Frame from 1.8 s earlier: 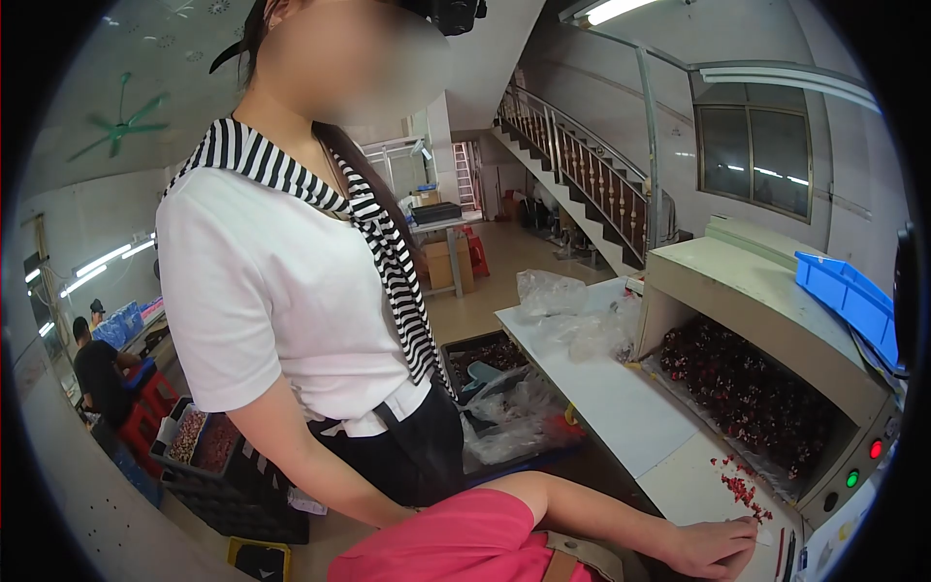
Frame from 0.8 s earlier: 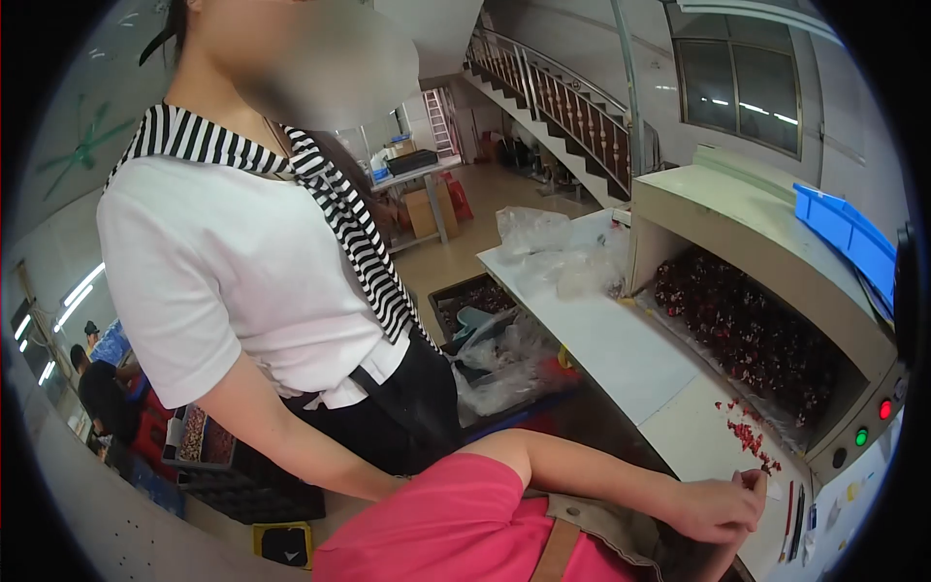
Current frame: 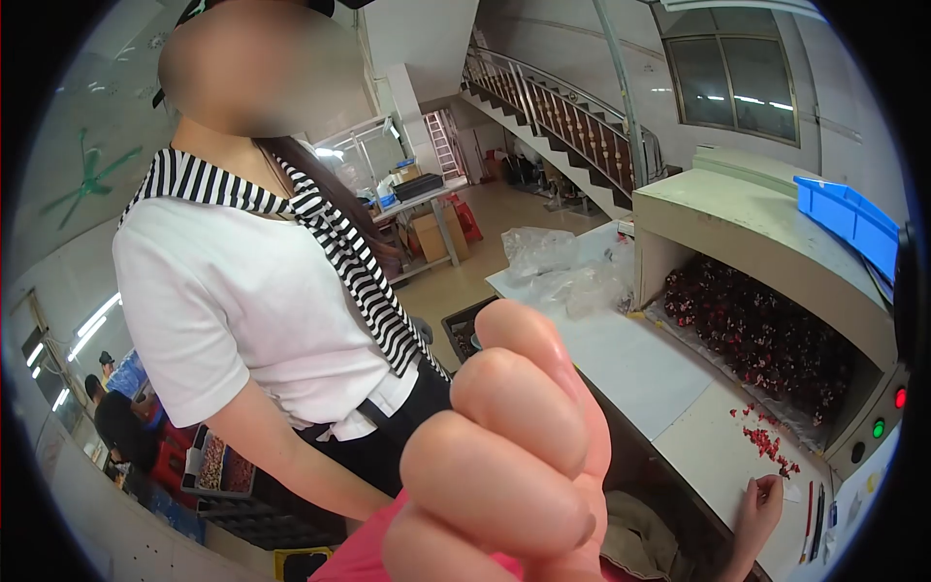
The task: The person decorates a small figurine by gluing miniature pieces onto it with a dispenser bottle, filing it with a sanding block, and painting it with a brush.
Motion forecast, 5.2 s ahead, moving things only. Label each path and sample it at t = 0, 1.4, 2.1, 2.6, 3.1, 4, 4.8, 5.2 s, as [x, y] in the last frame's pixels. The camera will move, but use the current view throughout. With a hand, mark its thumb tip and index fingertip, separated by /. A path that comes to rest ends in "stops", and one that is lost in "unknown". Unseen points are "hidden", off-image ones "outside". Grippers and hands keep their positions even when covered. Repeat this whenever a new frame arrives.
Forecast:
left hand: [648, 572]/[630, 544] [685, 372]/[770, 360] [756, 565]/[779, 565] [729, 503]/[738, 504] [759, 348]/[765, 326] [725, 394]/[737, 377] [667, 353]/[676, 354] [690, 391]/[701, 385]

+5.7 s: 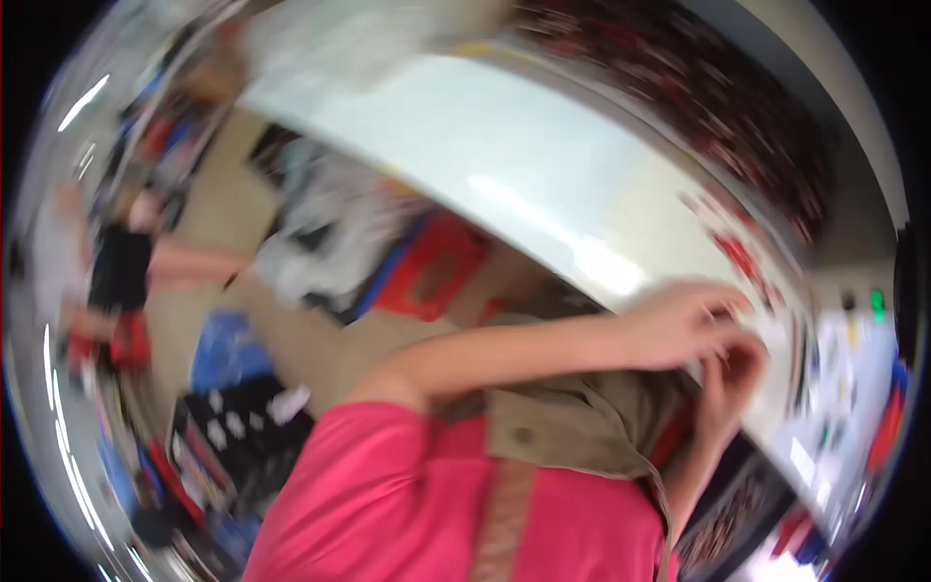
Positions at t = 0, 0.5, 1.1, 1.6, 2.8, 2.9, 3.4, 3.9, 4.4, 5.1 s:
black craft knife and tweezers: [801, 365] [801, 365] [801, 365] [801, 365] [807, 349] [806, 354] [777, 380] [726, 349] stops
left hand: [731, 331]/[737, 306] [723, 301]/[735, 294] [721, 311]/[737, 303] [721, 318]/[734, 309] [714, 311]/[725, 312] [716, 306]/[728, 309] [717, 310]/[731, 304] [714, 316]/[730, 309] stops
right hand: [703, 352]/[733, 335] [706, 343]/[724, 340] [704, 345]/[728, 338] [698, 346]/[726, 335] [806, 366]/[817, 354] [806, 366]/[816, 353] [769, 379]/[775, 352] [725, 351]/[731, 343] stops

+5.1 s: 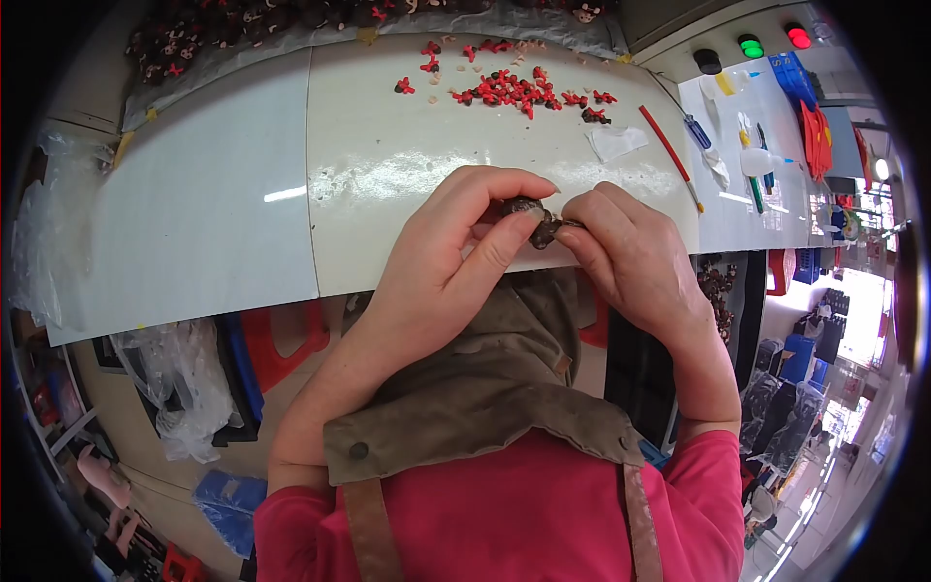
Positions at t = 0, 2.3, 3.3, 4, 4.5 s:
black craft knife and tweezers: [569, 224] [568, 225] [565, 227] [572, 228] [705, 139]
left hand: [521, 222]/[538, 194] [522, 228]/[541, 199] [517, 224]/[536, 193] [514, 223]/[534, 197] [530, 240]/[536, 218]
right hand: [567, 236]/[576, 224] [558, 236]/[582, 225] [556, 242]/[582, 226] [560, 247]/[587, 229] [690, 141]/[693, 127]

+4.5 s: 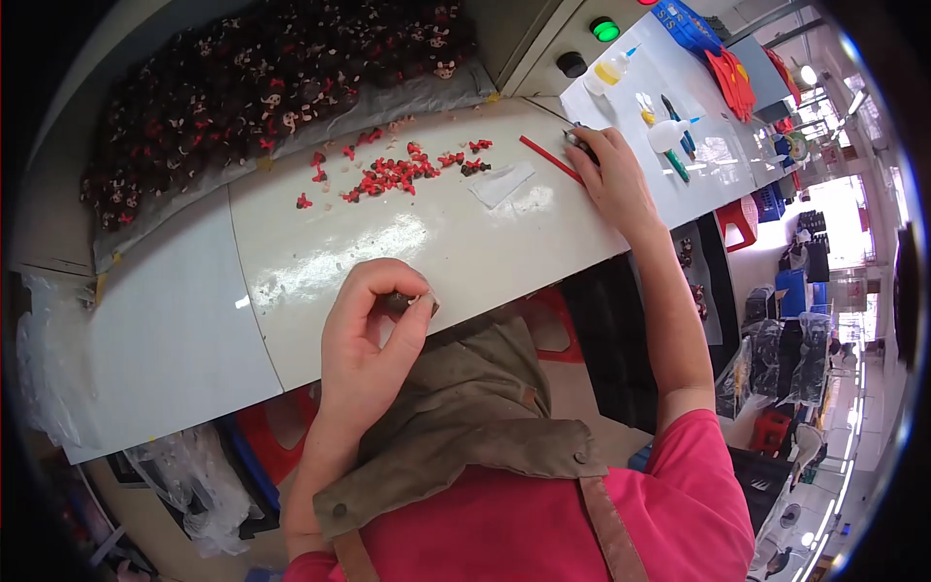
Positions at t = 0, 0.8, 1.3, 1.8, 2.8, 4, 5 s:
small brown doll figurine: [407, 303] [414, 308] [416, 308] [415, 306] [404, 294] [406, 295] [503, 262]
black craft knife and tweezers: [582, 144] [596, 168] stops
red-handled paintbrush: [554, 160] [599, 201] [538, 243] [542, 272] [592, 195] stops
left hand: [422, 307]/[419, 289] [440, 327]/[426, 278] [442, 326]/[427, 273] [443, 326]/[429, 270] [432, 319]/[421, 252] [396, 314]/[417, 263] [501, 274]/[501, 222]
right hand: [575, 150]/[577, 134] [603, 184]/[597, 157] [514, 249]/[517, 226] [518, 283]/[526, 252] [457, 317]/[458, 278] [420, 310]/[423, 297] [680, 148]/[697, 148]

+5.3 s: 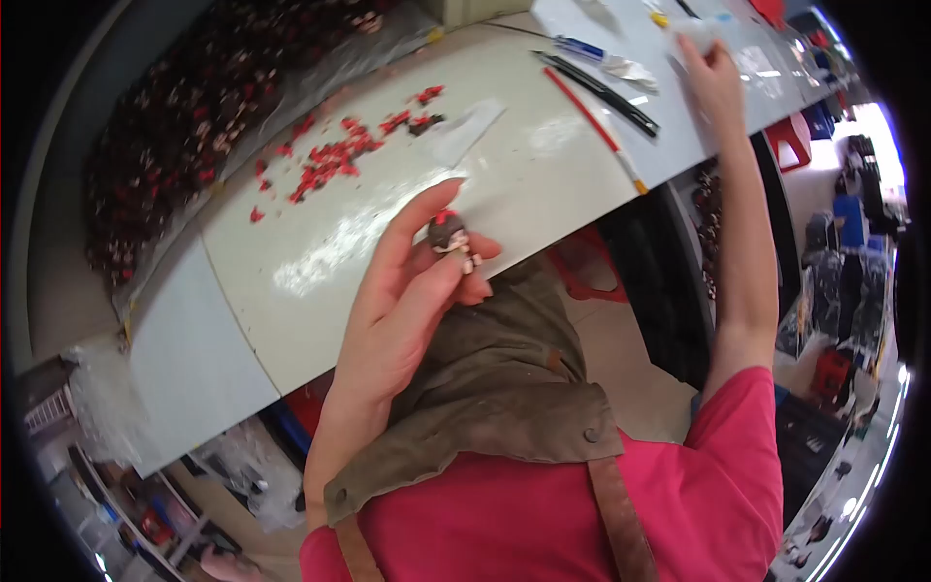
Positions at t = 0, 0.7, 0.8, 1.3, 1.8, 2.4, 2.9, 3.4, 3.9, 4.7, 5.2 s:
small brown doll figurine: [452, 240] [446, 244] [445, 245] [444, 247] [443, 248] [444, 250] [447, 253] [447, 254] [451, 251] [402, 259] [411, 261]
white glue bottle with blue needle tip: [698, 35] [620, 233] [605, 235] [568, 237] [569, 237] [565, 241] [566, 243] [564, 243] [572, 237] [676, 60] [660, 57]
left hand: [452, 260]/[445, 186] [445, 267]/[448, 190] [445, 267]/[448, 190] [445, 273]/[449, 191] [442, 277]/[450, 193] [442, 277]/[450, 191] [445, 280]/[451, 189] [444, 281]/[453, 191] [446, 275]/[450, 192] [405, 288]/[392, 197] [412, 289]/[400, 197]
right hand: [680, 42]/[693, 45] [621, 299]/[632, 202] [607, 299]/[621, 202] [572, 289]/[591, 209] [575, 288]/[594, 208] [573, 289]/[592, 213] [573, 289]/[595, 211] [571, 288]/[594, 212] [584, 279]/[600, 210] [690, 72]/[711, 57] [444, 271]/[416, 222]

